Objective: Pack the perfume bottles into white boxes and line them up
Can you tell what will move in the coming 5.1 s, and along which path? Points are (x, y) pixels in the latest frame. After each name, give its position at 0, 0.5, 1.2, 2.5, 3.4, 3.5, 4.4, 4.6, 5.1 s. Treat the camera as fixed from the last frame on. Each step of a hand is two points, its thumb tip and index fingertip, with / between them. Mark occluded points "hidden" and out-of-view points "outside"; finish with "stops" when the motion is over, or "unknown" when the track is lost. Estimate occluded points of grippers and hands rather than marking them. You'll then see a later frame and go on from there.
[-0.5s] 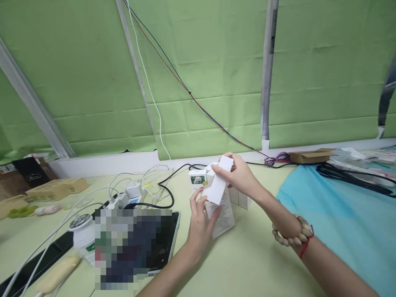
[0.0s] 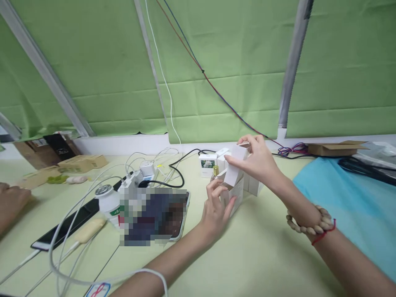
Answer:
white perfume box with red picture: (233, 195) (231, 193) (229, 190) (231, 188) (235, 187) (236, 186) (233, 193) (231, 194) (238, 193)
white cardboard insert: (235, 166) (232, 167) (229, 166) (235, 169) (236, 167) (236, 167) (233, 170) (227, 170) (233, 173)
left hand: (232, 197)/(226, 190) (229, 196)/(225, 189) (227, 194)/(225, 189) (230, 196)/(224, 187) (230, 197)/(231, 190) (231, 197)/(232, 190) (228, 196)/(225, 188) (228, 196)/(224, 187) (226, 195)/(220, 179)
right hand: (228, 157)/(237, 146) (224, 162)/(234, 149) (224, 165)/(234, 153) (231, 158)/(240, 151) (233, 156)/(241, 148) (233, 156)/(241, 148) (227, 173)/(234, 154) (221, 177)/(229, 158) (233, 165)/(237, 169)

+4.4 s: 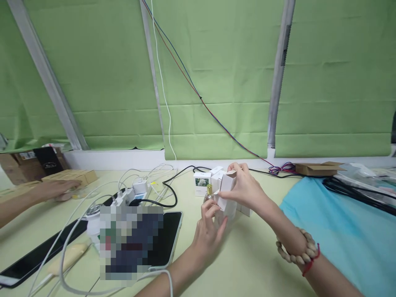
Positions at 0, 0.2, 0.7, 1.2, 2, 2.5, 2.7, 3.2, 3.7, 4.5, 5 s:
white perfume box with red picture: (226, 214) (224, 215) (230, 214) (234, 217) (233, 225) (256, 280) (257, 280) (255, 269) (242, 256) (223, 237) (216, 214)
white cardboard insert: (226, 190) (222, 190) (227, 194) (233, 200) hidden hidden hidden hidden hidden hidden hidden
round glass perfume bottle with gold cap: (209, 193) (209, 193) (209, 193) (209, 193) (209, 193) (209, 193) (212, 202) (218, 203) hidden hidden (250, 216)
left hand: (223, 217)/(219, 209) (222, 217)/(218, 207) (221, 216)/(215, 199) (220, 216)/(225, 208) (216, 218)/(219, 217) (236, 268)/(237, 259) (236, 269)/(237, 258) (236, 259)/(237, 251) unknown
right hand: (221, 193)/(228, 174) (216, 197)/(223, 178) (227, 185)/(231, 189) (235, 197)/(233, 196) (226, 180)/(232, 184) (218, 195)/(208, 186) (217, 196)/(209, 186) (214, 198)/(215, 194) (224, 196)/(222, 200) (225, 209)/(220, 202) (243, 220)/(234, 205)

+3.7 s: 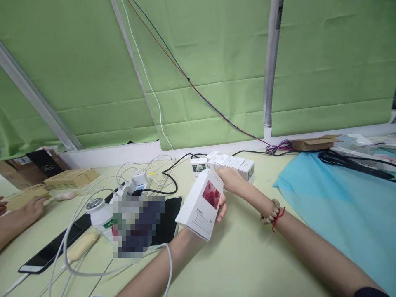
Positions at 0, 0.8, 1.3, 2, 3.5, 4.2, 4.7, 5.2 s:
white perfume box with red picture: (236, 230) (218, 216) (212, 197) (221, 195) (215, 192) stops
round glass perfume bottle with gold cap: hidden hidden (234, 195) (216, 175) (210, 183) (211, 183) (213, 183) hidden
right hand: (219, 180)/(217, 183) (221, 191)/(216, 185) (236, 199)/(227, 187) (219, 178)/(213, 168) (223, 175)/(220, 173) (224, 178)/(218, 175) (230, 174)/(222, 176) (229, 175)/(223, 177)

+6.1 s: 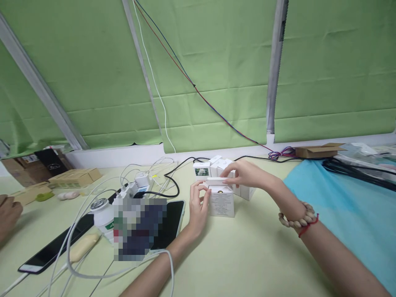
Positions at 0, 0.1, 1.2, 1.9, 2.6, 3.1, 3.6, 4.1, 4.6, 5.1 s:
left hand: (208, 191)/(208, 191) (208, 193)/(209, 190) (218, 198)/(218, 195) (223, 200)/(219, 194) (222, 200)/(219, 193) (222, 200)/(220, 193) (221, 200)/(219, 189) (222, 201)/(218, 189) (233, 213)/(212, 185) (228, 210)/(207, 183)
right hand: (224, 182)/(223, 182) (224, 180)/(224, 183) (224, 191)/(214, 190) (220, 187)/(211, 185) (222, 195)/(216, 191) (225, 194)/(215, 187) (223, 194)/(217, 191) (222, 190)/(217, 189) (222, 196)/(217, 179) (231, 173)/(225, 169)

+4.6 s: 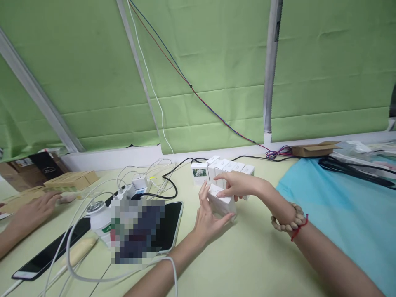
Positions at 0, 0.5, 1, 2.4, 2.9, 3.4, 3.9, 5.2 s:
white perfume box with red picture: (223, 203) (217, 197) (207, 191) (201, 180) stops
left hand: (231, 213)/(210, 186) (226, 211)/(205, 183) (212, 198)/(198, 182) (209, 204)/(206, 188) (205, 202)/(206, 189) (200, 206)/(204, 194) (197, 206)/(204, 194) (230, 224)/(236, 224)
right hand: (219, 197)/(214, 180) (228, 173)/(222, 169) (227, 173)/(226, 159) (231, 181)/(228, 164) (231, 181)/(227, 164) (231, 181)/(227, 164) (232, 181)/(228, 164) (239, 153)/(240, 155)

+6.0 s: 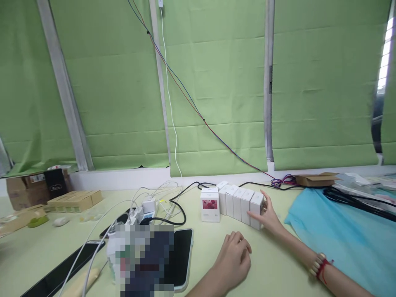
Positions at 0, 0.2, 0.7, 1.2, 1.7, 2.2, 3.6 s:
white perfume box with green picture: (257, 210) (260, 210) (257, 209) (257, 209) (257, 208) (247, 222) (260, 208)
left hand: (244, 254)/(251, 255) (245, 256)/(252, 255) (240, 245)/(244, 240) (234, 243)/(238, 237) (231, 242)/(233, 237) (246, 248)/(244, 230) (240, 246)/(241, 239)
right hand: (250, 209)/(261, 190) (253, 217)/(265, 192) (255, 225)/(264, 207) (256, 226)/(265, 214) (255, 219)/(265, 201) (248, 239)/(250, 215) (260, 219)/(266, 205)

